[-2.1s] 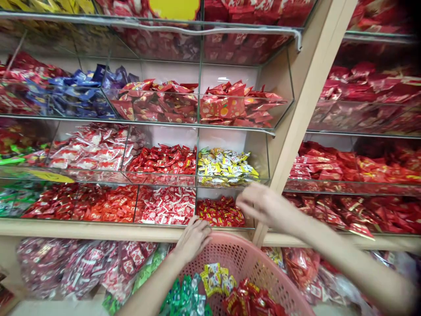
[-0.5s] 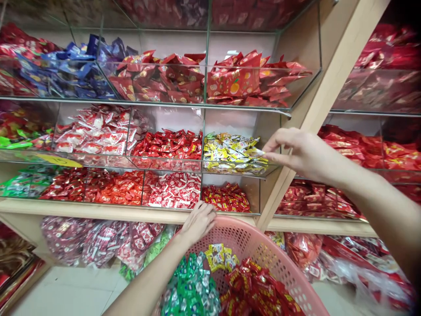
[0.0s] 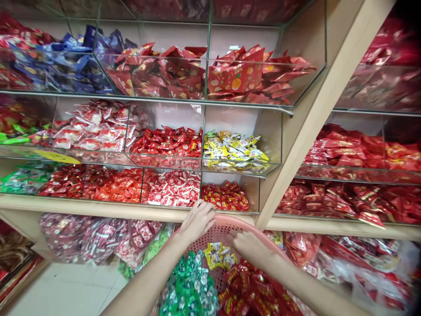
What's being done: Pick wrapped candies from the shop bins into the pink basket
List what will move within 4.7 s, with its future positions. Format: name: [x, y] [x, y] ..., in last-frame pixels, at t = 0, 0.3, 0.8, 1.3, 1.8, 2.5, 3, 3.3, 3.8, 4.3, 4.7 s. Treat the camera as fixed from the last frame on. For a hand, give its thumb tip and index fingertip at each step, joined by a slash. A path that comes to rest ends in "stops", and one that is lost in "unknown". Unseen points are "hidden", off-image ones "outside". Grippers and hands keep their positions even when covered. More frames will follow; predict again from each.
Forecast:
pink plastic basket: [232, 272] [236, 264] [236, 260] [236, 264] [231, 278] [233, 262] [231, 250] [231, 250] [231, 252] [232, 260] [231, 264]
yellow and white wrapped candy: hidden hidden [243, 151] [245, 140] [231, 245] hidden hidden hidden hidden hidden hidden
yellow and white wrapped candy: hidden hidden hidden hidden hidden hidden hidden hidden [233, 142] [230, 200] [214, 248]
right hand: [239, 241]/[234, 244] [235, 215]/[236, 218] [241, 149]/[249, 150] [246, 143]/[252, 144] [235, 249]/[238, 245] [239, 194]/[236, 198] [227, 144]/[230, 147] [230, 147]/[231, 149] [236, 140]/[235, 144] [238, 193]/[238, 198] [220, 246]/[220, 249]

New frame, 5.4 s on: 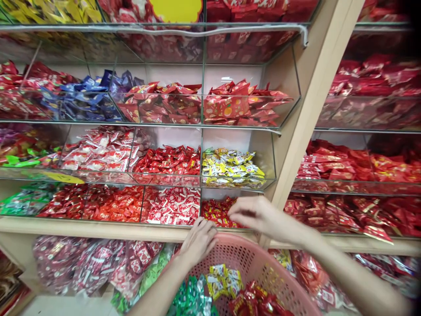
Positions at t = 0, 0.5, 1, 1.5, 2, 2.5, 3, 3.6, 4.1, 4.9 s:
pink plastic basket: [236, 281] [234, 279] [234, 280] [238, 301] [233, 298] [234, 282] [233, 281] [236, 301] [233, 291] [235, 280]
yellow and white wrapped candy: hidden hidden [233, 164] [225, 256] [222, 272] hidden hidden hidden hidden hidden
yellow and white wrapped candy: hidden hidden hidden hidden hidden hidden [215, 168] [232, 264] [229, 269] hidden
right hand: [231, 218]/[228, 222] [236, 172]/[235, 168] [234, 167]/[239, 167] [226, 264]/[226, 259] [228, 274]/[229, 270] [220, 169]/[220, 168] [219, 173]/[217, 169] [234, 266]/[231, 262] [238, 265]/[232, 261] [243, 180]/[240, 179]

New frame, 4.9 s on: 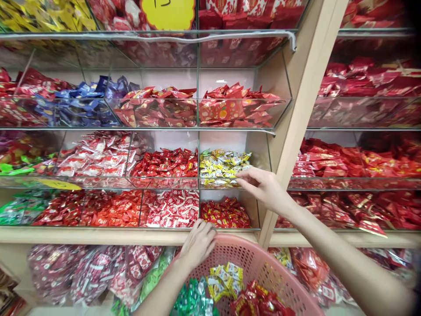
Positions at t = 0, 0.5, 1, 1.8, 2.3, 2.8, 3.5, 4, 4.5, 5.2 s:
pink plastic basket: [236, 281] [245, 306] [239, 290] [236, 284] [240, 298] [239, 303] [233, 289] [238, 300] [242, 310] [237, 285]
yellow and white wrapped candy: hidden hidden hidden hidden [243, 165] [233, 242] [230, 270] [230, 270] [230, 270] hidden

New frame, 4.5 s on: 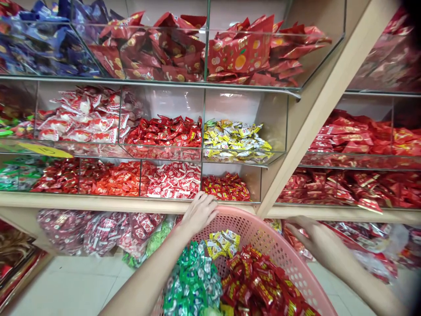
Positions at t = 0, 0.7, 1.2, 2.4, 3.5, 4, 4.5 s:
pink plastic basket: [238, 267] [235, 248] [234, 243] [235, 249] [234, 261] [237, 252] [233, 240]
yellow and white wrapped candy: hidden hidden hidden [263, 133] [227, 249] hidden hidden
right hand: [280, 224]/[275, 224] [238, 178]/[233, 182] [256, 145]/[253, 145] [265, 129]/[262, 134] [237, 255]/[235, 262] [236, 168]/[237, 176] [233, 134]/[234, 135]

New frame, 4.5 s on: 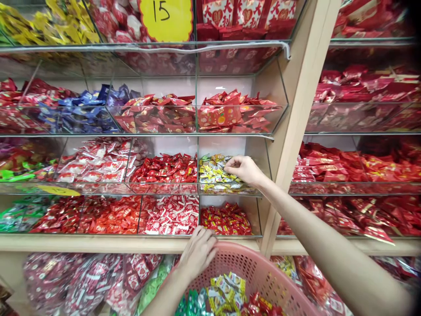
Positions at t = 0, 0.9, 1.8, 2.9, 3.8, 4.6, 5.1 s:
pink plastic basket: [237, 286] [240, 286] outside [238, 301] [235, 292] [235, 302] [234, 304]
yellow and white wrapped candy: hidden [227, 173] [230, 272] hidden hidden hidden hidden
yellow and white wrapped candy: hidden hidden hidden hidden [230, 167] [225, 251] [223, 247]
left hand: [218, 249]/[219, 245] [219, 248]/[220, 245] [221, 249]/[221, 245] [220, 249]/[220, 246] [219, 250]/[219, 246] [215, 250]/[221, 249] [218, 251]/[220, 255]
right hand: [226, 169]/[227, 170] [230, 171]/[230, 175] [233, 260]/[236, 270] [231, 177]/[230, 178] [232, 171]/[228, 170] [229, 248]/[224, 244] [229, 242]/[226, 243]

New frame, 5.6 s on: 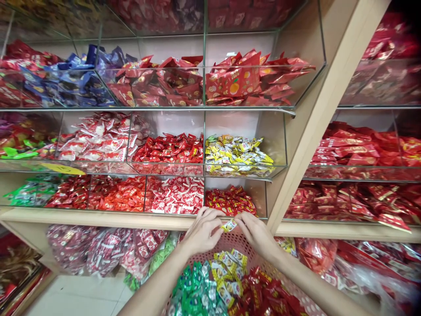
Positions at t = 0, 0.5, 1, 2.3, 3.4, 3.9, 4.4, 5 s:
pink plastic basket: [237, 276] [238, 279] [238, 286] [236, 257] [241, 288] [241, 290] [238, 272] [239, 262]
yellow and white wrapped candy: hidden hidden hidden [226, 154] [240, 209] [234, 266] hidden hidden
right hand: [237, 220]/[235, 225] [236, 216]/[236, 223] [233, 258]/[240, 271] [228, 162]/[230, 162] [250, 206]/[255, 210] [247, 273]/[245, 275] unknown

